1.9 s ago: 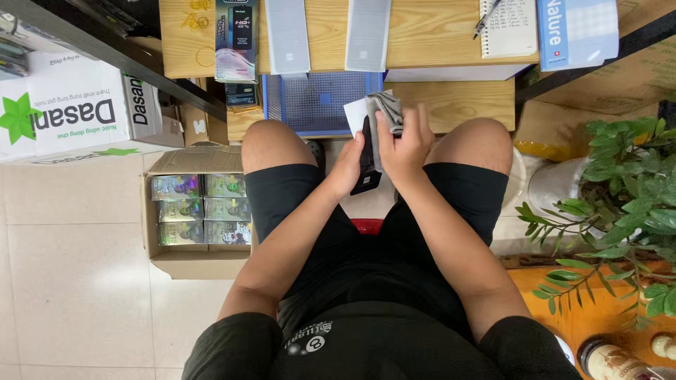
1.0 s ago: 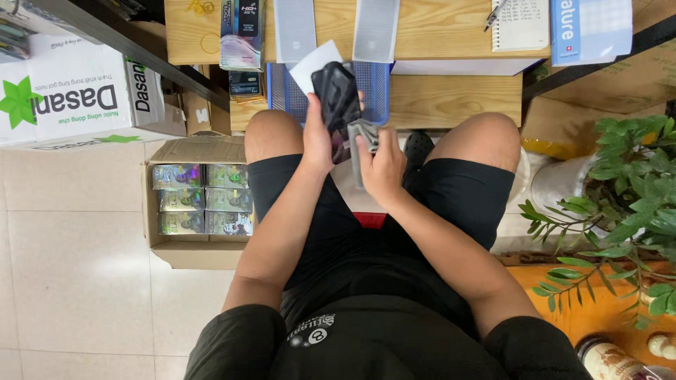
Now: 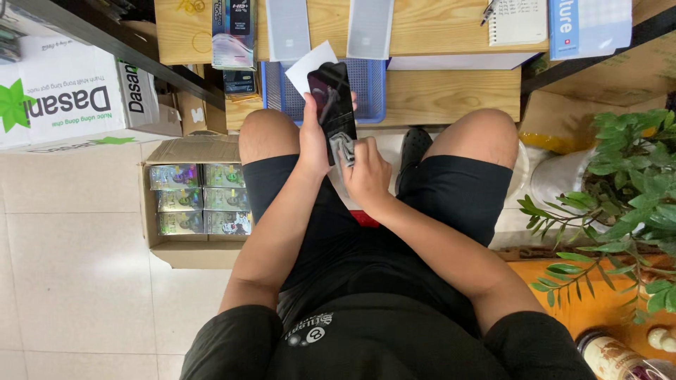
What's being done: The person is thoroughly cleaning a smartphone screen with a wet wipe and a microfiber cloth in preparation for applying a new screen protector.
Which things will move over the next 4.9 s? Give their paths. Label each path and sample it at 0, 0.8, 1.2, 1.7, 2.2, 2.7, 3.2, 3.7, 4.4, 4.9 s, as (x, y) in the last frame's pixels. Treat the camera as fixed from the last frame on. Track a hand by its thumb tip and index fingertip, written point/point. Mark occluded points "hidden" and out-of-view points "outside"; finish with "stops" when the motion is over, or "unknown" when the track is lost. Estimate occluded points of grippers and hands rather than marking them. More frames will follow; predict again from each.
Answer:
gray microfiber cloth: (342, 151) (376, 105) (339, 160) (369, 125) (374, 107) (397, 98) (351, 148) (407, 129) (350, 112) (335, 173)
black glass screen protector: (334, 109) (364, 149) (335, 108) (372, 125) (367, 158) (369, 138) (314, 103) (328, 113) (345, 119) (317, 109)
white translucent sleeve: (309, 72) (357, 98) (310, 71) (360, 91) (370, 96) (357, 97) (288, 54) (313, 55) (334, 70) (293, 55)
left hand: (306, 95)/(346, 90) (353, 104)/(381, 112) (313, 94)/(354, 94) (358, 111)/(381, 117) (363, 119)/(386, 122) (352, 114)/(380, 118) (279, 83)/(331, 75) (293, 90)/(349, 89) (319, 104)/(350, 98) (286, 89)/(334, 81)
right hand: (339, 151)/(353, 148) (372, 105)/(387, 109) (335, 162)/(348, 157) (364, 126)/(377, 126) (370, 110)/(385, 111) (394, 94)/(406, 101) (349, 149)/(362, 148) (422, 109)/(418, 110) (331, 135)/(326, 108) (334, 186)/(316, 181)

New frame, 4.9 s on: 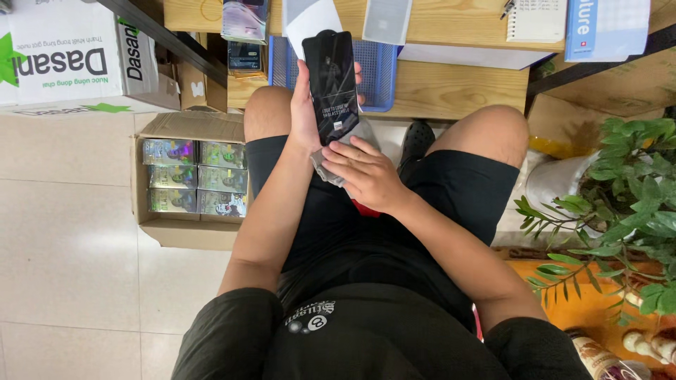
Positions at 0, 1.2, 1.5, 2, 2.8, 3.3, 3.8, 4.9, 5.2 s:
gray microfiber cloth: (343, 156) (375, 133) (381, 124) (377, 154) (382, 130) (379, 137) (418, 93) (420, 129) (442, 70)
black glass screen protector: (332, 88) (343, 89) (352, 96) (328, 87) (346, 94) (348, 95) (382, 130) (338, 92) (352, 100)
white translucent sleeve: (312, 27) (324, 32) (335, 38) (308, 25) (325, 34) (328, 36) (390, 80) (326, 26) (344, 34)
left hand: (301, 63)/(351, 60) (312, 65)/(367, 67) (323, 72)/(376, 76) (293, 60)/(348, 61) (314, 72)/(369, 73) (319, 74)/(366, 70) (379, 92)/(395, 93) (303, 63)/(363, 71) (316, 66)/(374, 70)
right hand: (341, 169)/(324, 162) (369, 127)/(384, 134) (376, 115)/(392, 125) (371, 140)/(380, 144) (377, 123)/(396, 131) (372, 129)/(386, 134) (409, 83)/(424, 93) (440, 100)/(441, 109) (449, 63)/(455, 49)

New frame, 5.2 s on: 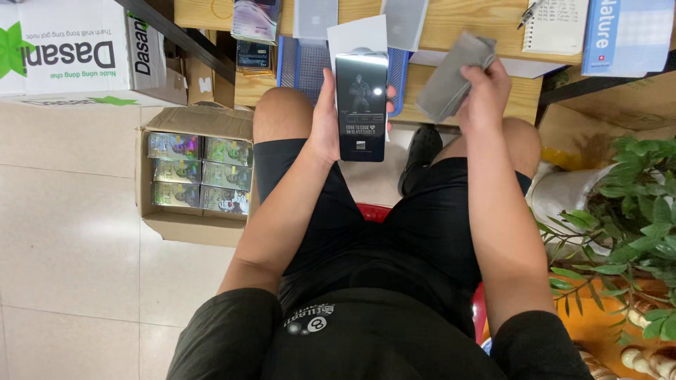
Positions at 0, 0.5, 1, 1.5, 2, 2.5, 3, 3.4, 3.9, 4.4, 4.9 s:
gray microfiber cloth: (454, 77) (465, 29) (467, 14) (472, 26) stops
black glass screen protector: (361, 106) (372, 111) (375, 113) (385, 125) (393, 150) (426, 141) (444, 150) (431, 158) (492, 101) (481, 111) (481, 114)
white translucent sleeve: (357, 38) (373, 49) (379, 51) (401, 64) (387, 93) (387, 116) (381, 100) (379, 116) (383, 146) (389, 172) (384, 173)
left hand: (327, 70)/(385, 76) (342, 78)/(395, 85) (345, 79)/(400, 88) (372, 78)/(412, 111) (390, 102)/(420, 133) (389, 112)/(399, 121) (382, 103)/(381, 107) (377, 95)/(376, 104) (397, 139)/(376, 138) (403, 165)/(395, 164) (401, 168)/(386, 160)
right hand: (463, 71)/(470, 56) (485, 12)/outside (456, 16)/(463, 0) (431, 92)/(415, 75) (414, 155)/(389, 98) (462, 128)/(422, 93) (455, 155)/(421, 114) (430, 158)/(398, 124) (576, 82)/(525, 46) (559, 82)/(501, 46) (555, 80)/(495, 53)

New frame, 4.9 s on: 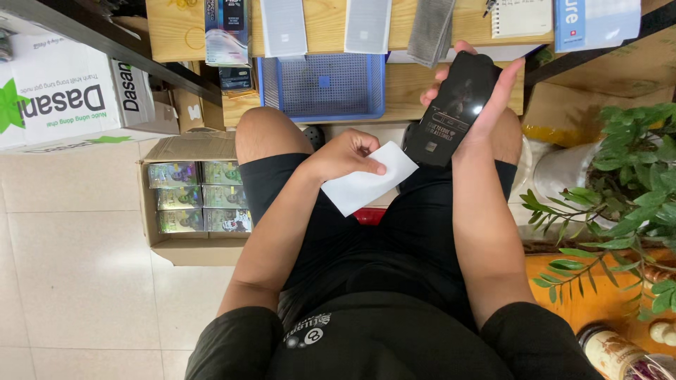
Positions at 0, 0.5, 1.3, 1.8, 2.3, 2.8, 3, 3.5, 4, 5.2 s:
black glass screen protector: (454, 109) (456, 108) (444, 107) (400, 113) hidden hidden hidden hidden hidden hidden
white translucent sleeve: (370, 178) (371, 179) (376, 174) (385, 163) (368, 144) (347, 96) (363, 98) (364, 100) (366, 93) (368, 98)
left hand: (385, 171)/(370, 166) (385, 171)/(383, 166) (388, 157)/(367, 161) (385, 136)/(394, 137) (370, 114)/(371, 116) (321, 90)/(308, 84) (350, 103)/(327, 83) (353, 103)/(324, 91) (332, 98)/(323, 89) (356, 105)/(326, 111)
right hand: (520, 67)/(458, 48) (526, 64)/(463, 46) (506, 59)/(447, 49) (435, 73)/(396, 70) (387, 96)/(370, 98) (370, 111)/(377, 105) (376, 105)/(401, 99) (366, 105)/(399, 106) (387, 98)/(396, 96) (369, 103)/(405, 106)

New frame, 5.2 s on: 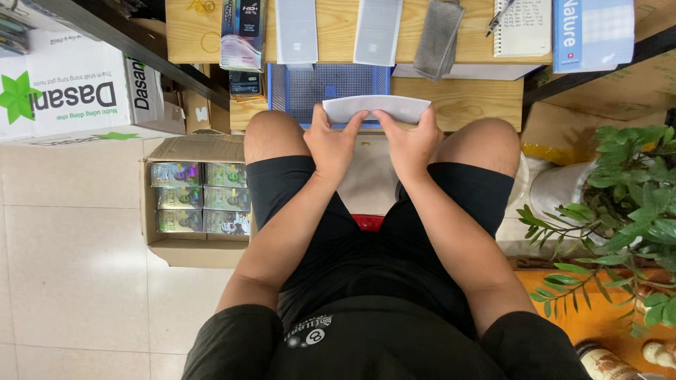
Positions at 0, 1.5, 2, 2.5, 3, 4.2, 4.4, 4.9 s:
white translucent sleeve: (376, 108) (370, 98) (382, 15) (380, 21) stops
white translucent sleeve: (297, 30) (297, 30) (297, 30) (297, 30) (297, 30) (348, 130) (348, 133) (344, 135)
left hand: (364, 114)/(335, 118) (326, 94)/(330, 97) (397, 148)/(405, 147) (382, 136)/(406, 129) (307, 52)/(298, 72) (319, 101)/(361, 98) (321, 95)/(372, 103) (312, 96)/(372, 109)
right hand: (376, 112)/(411, 116) (406, 97)/(397, 98) (381, 51)/(380, 33) (366, 81)/(366, 61) (381, 142)/(376, 127) (359, 148)/(355, 161) (353, 154)/(351, 158) (371, 154)/(369, 146)

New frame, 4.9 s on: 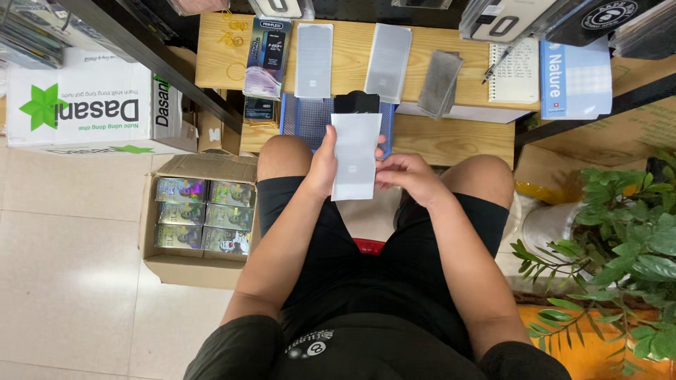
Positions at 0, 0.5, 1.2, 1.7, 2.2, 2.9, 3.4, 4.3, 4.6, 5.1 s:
white translucent sleeve: (355, 156) (389, 201) (377, 213) (353, 179) (343, 170) (335, 159) (350, 171) (341, 165) (332, 156) (320, 149)
black glass screen protector: (356, 103) (411, 157) (396, 171) (372, 175) (364, 167) (356, 157) (368, 172) (363, 165) (354, 153) (342, 146)
left hand: (329, 119)/(381, 135) (379, 158)/(420, 181) (374, 152)/(415, 181) (358, 135)/(395, 154) (350, 129)/(385, 140) (328, 121)/(378, 128) (359, 131)/(384, 144) (346, 127)/(376, 135) (330, 117)/(374, 125) (313, 115)/(359, 119)
right hand: (377, 176)/(374, 170) (441, 156)/(404, 130) (432, 134)/(413, 119) (408, 158)/(402, 120) (365, 178)/(362, 140) (345, 213)/(330, 183) (374, 165)/(374, 124) (375, 159)/(387, 120) (362, 180)/(358, 142) (352, 201)/(341, 164)

